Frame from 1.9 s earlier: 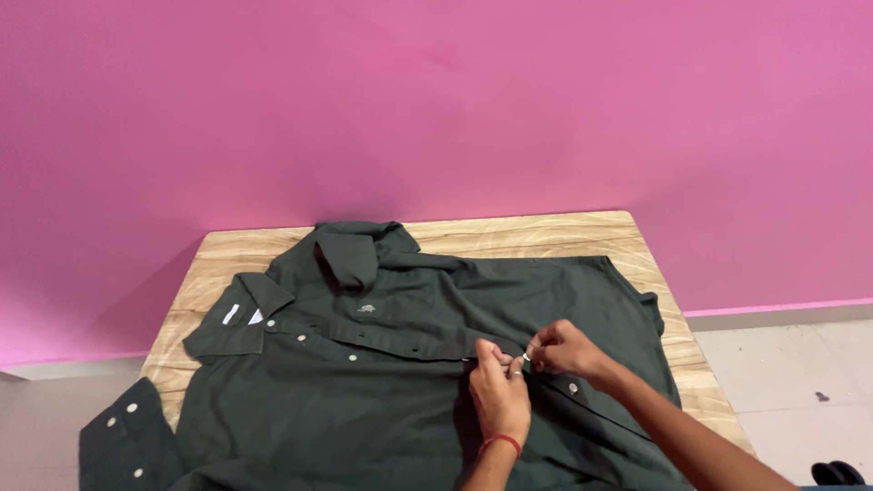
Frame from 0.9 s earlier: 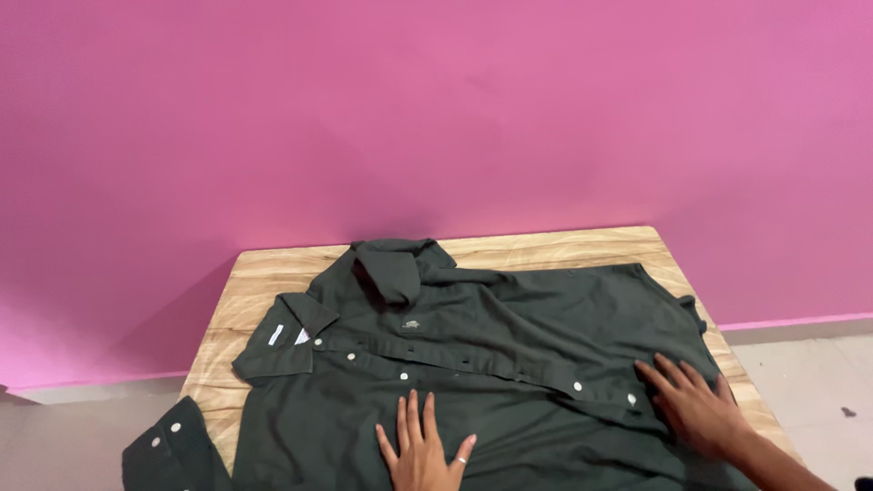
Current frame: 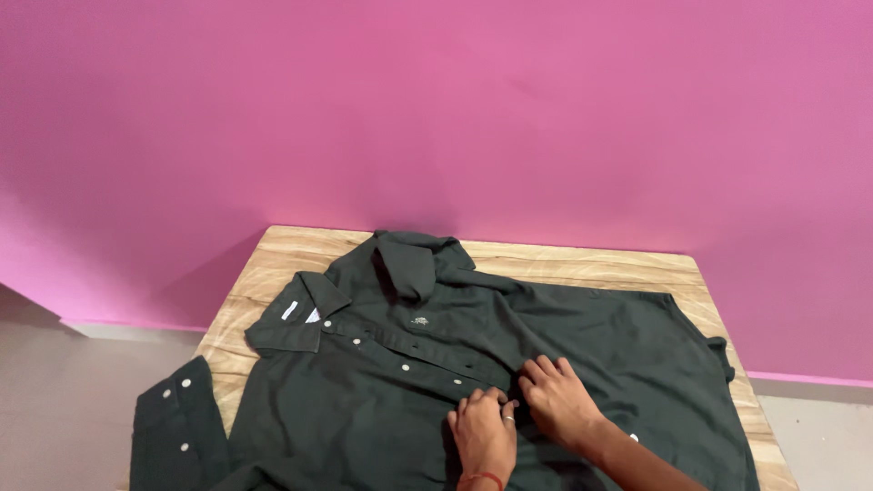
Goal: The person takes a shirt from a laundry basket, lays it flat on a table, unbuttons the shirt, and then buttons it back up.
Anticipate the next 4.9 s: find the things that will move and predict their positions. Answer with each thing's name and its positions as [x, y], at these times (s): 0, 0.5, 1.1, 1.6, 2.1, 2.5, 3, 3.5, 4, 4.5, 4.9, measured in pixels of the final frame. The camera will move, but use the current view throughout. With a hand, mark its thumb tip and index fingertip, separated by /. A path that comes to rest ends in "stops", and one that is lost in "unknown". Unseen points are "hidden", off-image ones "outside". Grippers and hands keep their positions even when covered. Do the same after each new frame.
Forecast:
dark green button-up shirt: [469, 379] [475, 370] [476, 369] [473, 368] [474, 368] [477, 370] [481, 368] [484, 372] [485, 379] [502, 382] [502, 385]
left hand: [512, 404]/[505, 405] [524, 393]/[519, 395] [520, 370]/[515, 366] [516, 370]/[513, 367] [517, 368]/[513, 365] [510, 358]/[512, 368] [515, 370]/[509, 373] [518, 372]/[503, 373] [514, 385]/[504, 390] [480, 390]/[465, 387] [491, 388]/[482, 391]
right hand: [532, 400]/[527, 387] [539, 381]/[537, 372] [539, 364]/[534, 353] [534, 366]/[530, 357] [532, 359]/[530, 363] [530, 360]/[528, 364] [531, 367]/[531, 369] [536, 367]/[534, 364] [536, 369]/[533, 371] [524, 382]/[529, 361] [521, 381]/[508, 364]

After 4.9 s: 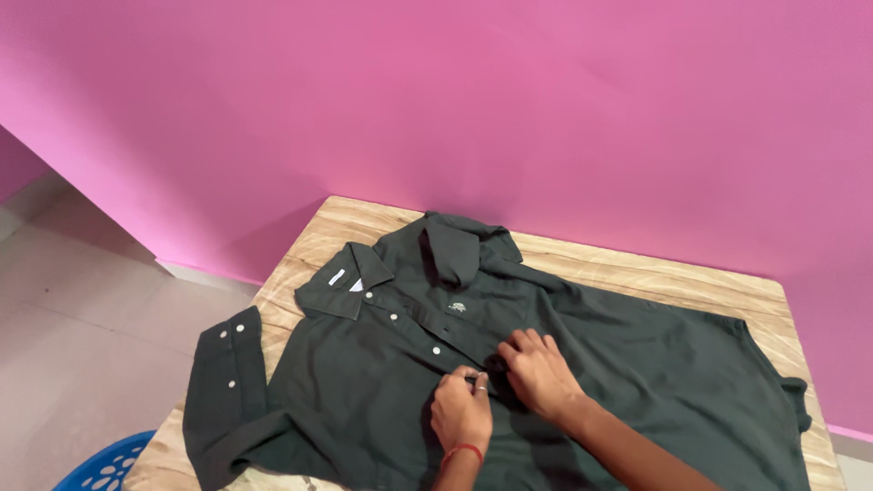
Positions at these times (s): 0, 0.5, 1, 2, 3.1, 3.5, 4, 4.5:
dark green button-up shirt: [495, 374] [484, 367] [486, 365] [490, 363] [462, 356] [457, 349] stops
left hand: [483, 375]/[476, 377] [476, 355]/[476, 353] [476, 353]/[476, 348] [477, 351]/[475, 348] [458, 338]/[453, 341] [456, 333]/[452, 335] [463, 331]/[455, 331] [463, 336]/[444, 332]
right hand: [515, 374]/[504, 356] [503, 340]/[502, 332] [496, 349]/[488, 339] [489, 344]/[488, 343] [470, 341]/[471, 340] [466, 333]/[470, 330] stops

